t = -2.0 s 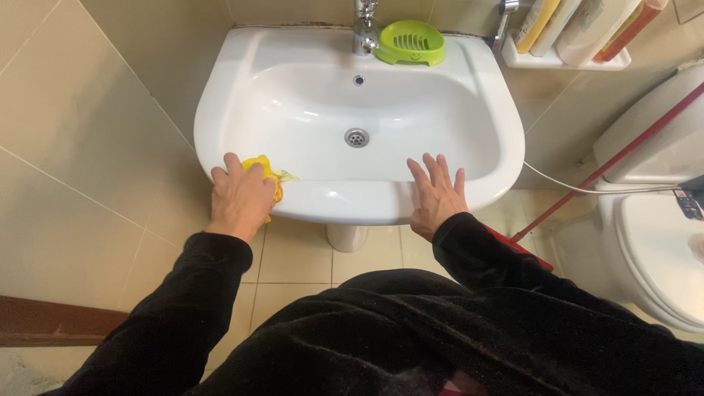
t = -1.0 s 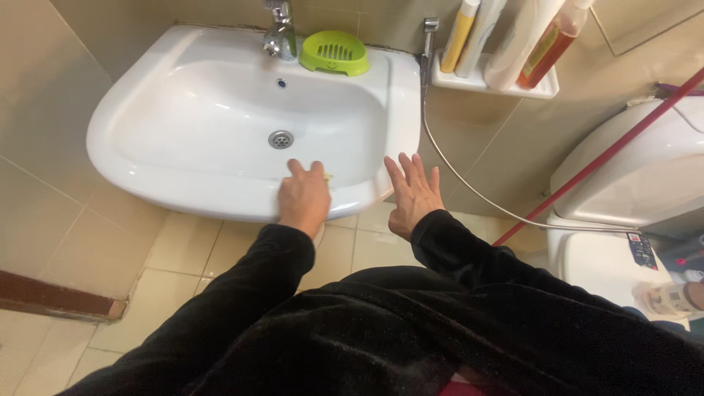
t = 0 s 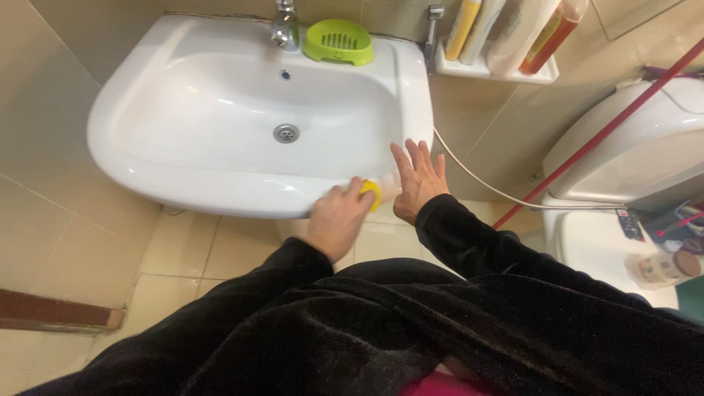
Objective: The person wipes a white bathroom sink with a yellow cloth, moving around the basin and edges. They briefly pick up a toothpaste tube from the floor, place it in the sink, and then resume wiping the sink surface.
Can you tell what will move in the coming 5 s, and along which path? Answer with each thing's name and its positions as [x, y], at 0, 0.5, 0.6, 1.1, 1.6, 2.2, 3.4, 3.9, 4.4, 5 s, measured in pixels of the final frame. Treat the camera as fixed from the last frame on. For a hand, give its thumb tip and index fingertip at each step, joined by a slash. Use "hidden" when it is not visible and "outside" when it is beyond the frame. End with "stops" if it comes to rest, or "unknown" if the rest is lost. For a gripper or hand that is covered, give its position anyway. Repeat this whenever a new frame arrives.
yellow cloth: [371, 195] [158, 168] [128, 160] [263, 174] [413, 155] [408, 204] [197, 173] [396, 201] [427, 154] [339, 193]
left hand: [359, 211]/[364, 196] [151, 176]/[155, 162] [127, 160]/[128, 147] [273, 192]/[264, 172] [428, 179]/[422, 177] [408, 191]/[404, 190] [187, 191]/[196, 171] [394, 194]/[392, 196] [439, 145]/[434, 150] [321, 217]/[332, 194]
right hand: [410, 197]/[397, 145] [306, 212]/[294, 161] [298, 213]/[284, 163] [325, 188]/[345, 155] [429, 151]/[444, 122] [411, 164]/[418, 131] [258, 183]/[278, 144] [404, 164]/[428, 139] [455, 142]/[474, 116] [348, 174]/[374, 141]

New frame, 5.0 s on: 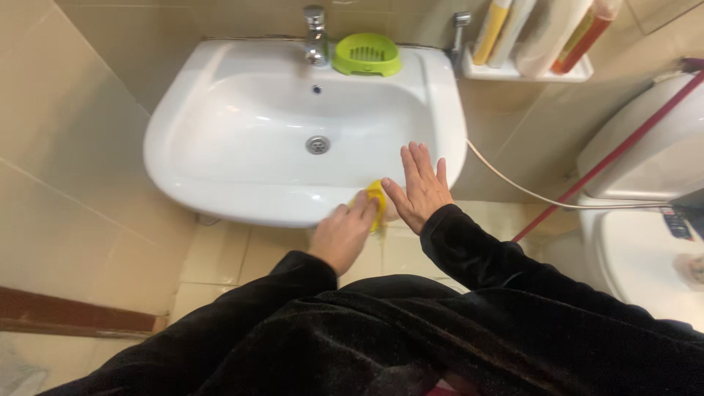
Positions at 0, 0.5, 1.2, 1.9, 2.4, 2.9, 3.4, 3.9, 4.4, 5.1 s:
yellow cloth: [376, 201] [204, 189] [312, 196] [444, 155] [392, 210] [213, 193] [241, 188] [416, 179] [465, 167] [299, 211]
left hand: [360, 225]/[369, 202] [184, 214]/[197, 175] [301, 216]/[302, 191] [465, 178]/[459, 171] [368, 227]/[379, 198] [195, 220]/[211, 178] [223, 206]/[229, 193] [420, 205]/[401, 186] [462, 189]/[455, 162] [273, 219]/[293, 195]
right hand: [385, 182]/[408, 148] [285, 205]/[312, 170] [336, 199]/[358, 167] [475, 153]/[489, 128] [410, 166]/[422, 140] [319, 180]/[336, 157] [335, 181]/[351, 158] [439, 177]/[447, 152] [482, 158]/[489, 136] [355, 185]/[371, 161]

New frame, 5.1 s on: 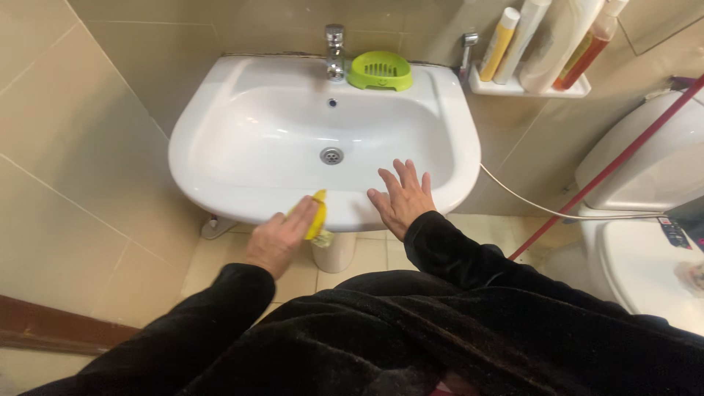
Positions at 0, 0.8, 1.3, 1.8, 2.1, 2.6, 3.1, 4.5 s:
yellow cloth: [317, 218] [315, 196] [456, 184] [398, 218] [288, 213] [227, 191] [374, 199] [259, 205]
left hand: [291, 226]/[312, 203] [306, 209]/[302, 200] [461, 198]/[451, 177] [381, 227]/[397, 205] [263, 227]/[284, 198] [216, 201]/[221, 176] [367, 222]/[363, 191] [226, 217]/[254, 188]
right hand: [372, 193]/[385, 171] [392, 192]/[401, 169] [468, 174]/[474, 154] [427, 180]/[436, 158] [369, 195]/[381, 174] [342, 216]/[359, 186] [424, 198]/[440, 176] [343, 200]/[355, 174]

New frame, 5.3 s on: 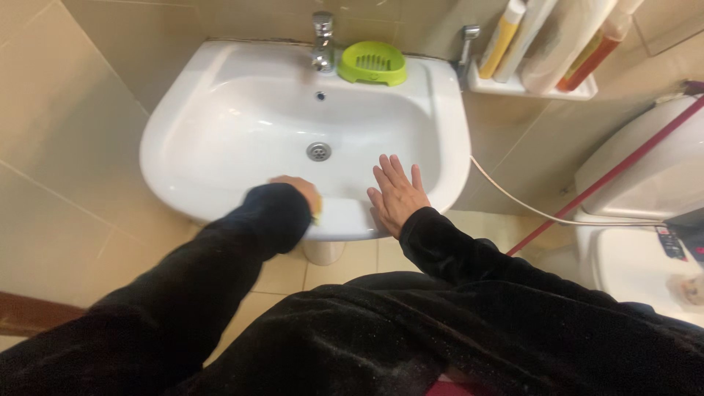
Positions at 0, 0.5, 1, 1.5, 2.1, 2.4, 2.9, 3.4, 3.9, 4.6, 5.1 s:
yellow cloth: [318, 208] [391, 175] [458, 144] [395, 213] [170, 192] [175, 182] [363, 213] [470, 130] [457, 90] [459, 166] [437, 211]
left hand: [313, 206]/[307, 203] [464, 184]/[441, 167] [473, 156]/[452, 144] [381, 236]/[394, 209] [153, 211]/[174, 175] [166, 186]/[177, 175] [376, 210]/[362, 203] [474, 121]/[464, 106] [460, 84]/[443, 68] [461, 180]/[447, 155] [439, 220]/[428, 197]
right hand: [372, 192]/[379, 170] [481, 154]/[488, 134] [488, 156]/[498, 135] [415, 181]/[430, 158] [261, 214]/[280, 178] [256, 223]/[273, 188] [418, 156]/[437, 135] [493, 100]/[503, 85] [481, 92]/[484, 78] [466, 162]/[468, 141] [442, 218]/[448, 185]

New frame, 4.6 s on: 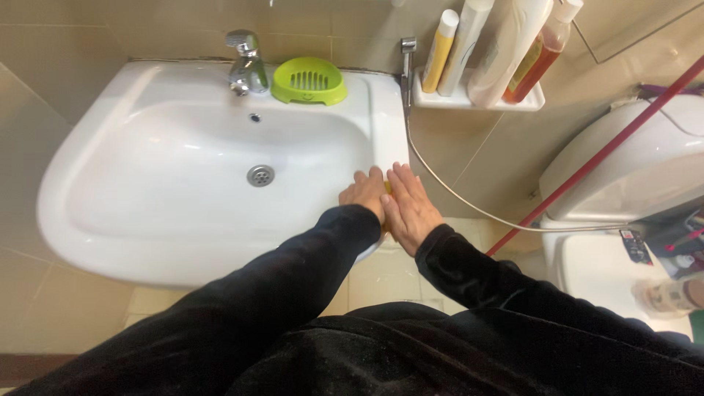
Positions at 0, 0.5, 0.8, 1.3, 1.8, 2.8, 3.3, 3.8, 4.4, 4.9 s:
yellow cloth: [387, 196] [355, 251] [378, 263] [402, 131] [395, 112] [272, 275] [300, 248] [348, 85] [283, 37] [339, 27]
left hand: [389, 211]/[376, 184] [357, 261]/[346, 236] [396, 231]/[376, 205] [401, 111]/[385, 98] [390, 95]/[379, 88] [269, 309]/[272, 266] [303, 273]/[297, 249] [348, 77]/[337, 78] [281, 36]/[268, 30] [334, 24]/[330, 11]
right hand: [386, 197]/[393, 171] [352, 264]/[363, 224] [383, 199]/[399, 169] [408, 102]/[407, 85] [399, 89]/[399, 76] [337, 261]/[339, 225] [332, 201]/[336, 171] [371, 72]/[374, 52] [354, 57]/[353, 23] [366, 55]/[372, 14]

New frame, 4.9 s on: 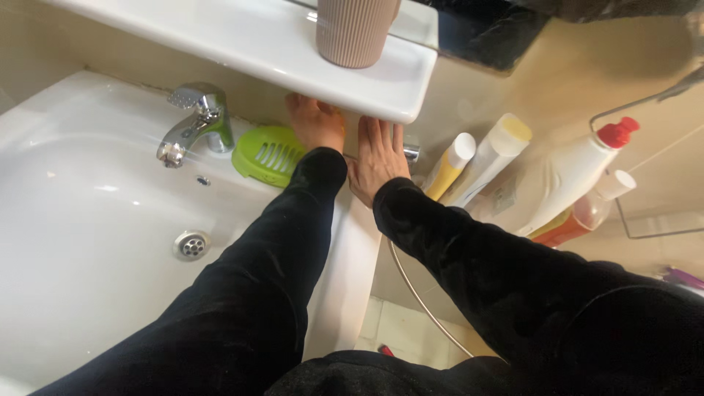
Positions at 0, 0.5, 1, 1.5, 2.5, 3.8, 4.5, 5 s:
yellow cloth: [328, 108] [337, 104] [250, 80] [330, 103] outside outside outside outside
left hand: [324, 102]/[322, 85] [330, 101]/[329, 88] [257, 91]/[237, 72] [337, 112]/[319, 99] outside outside outside outside
right hand: [347, 163]/[369, 116] [351, 177]/[358, 128] [323, 167]/[322, 123] [351, 187]/[361, 162] [267, 395]/[294, 354] outside/[318, 355] outside/[314, 350] outside/[112, 363]

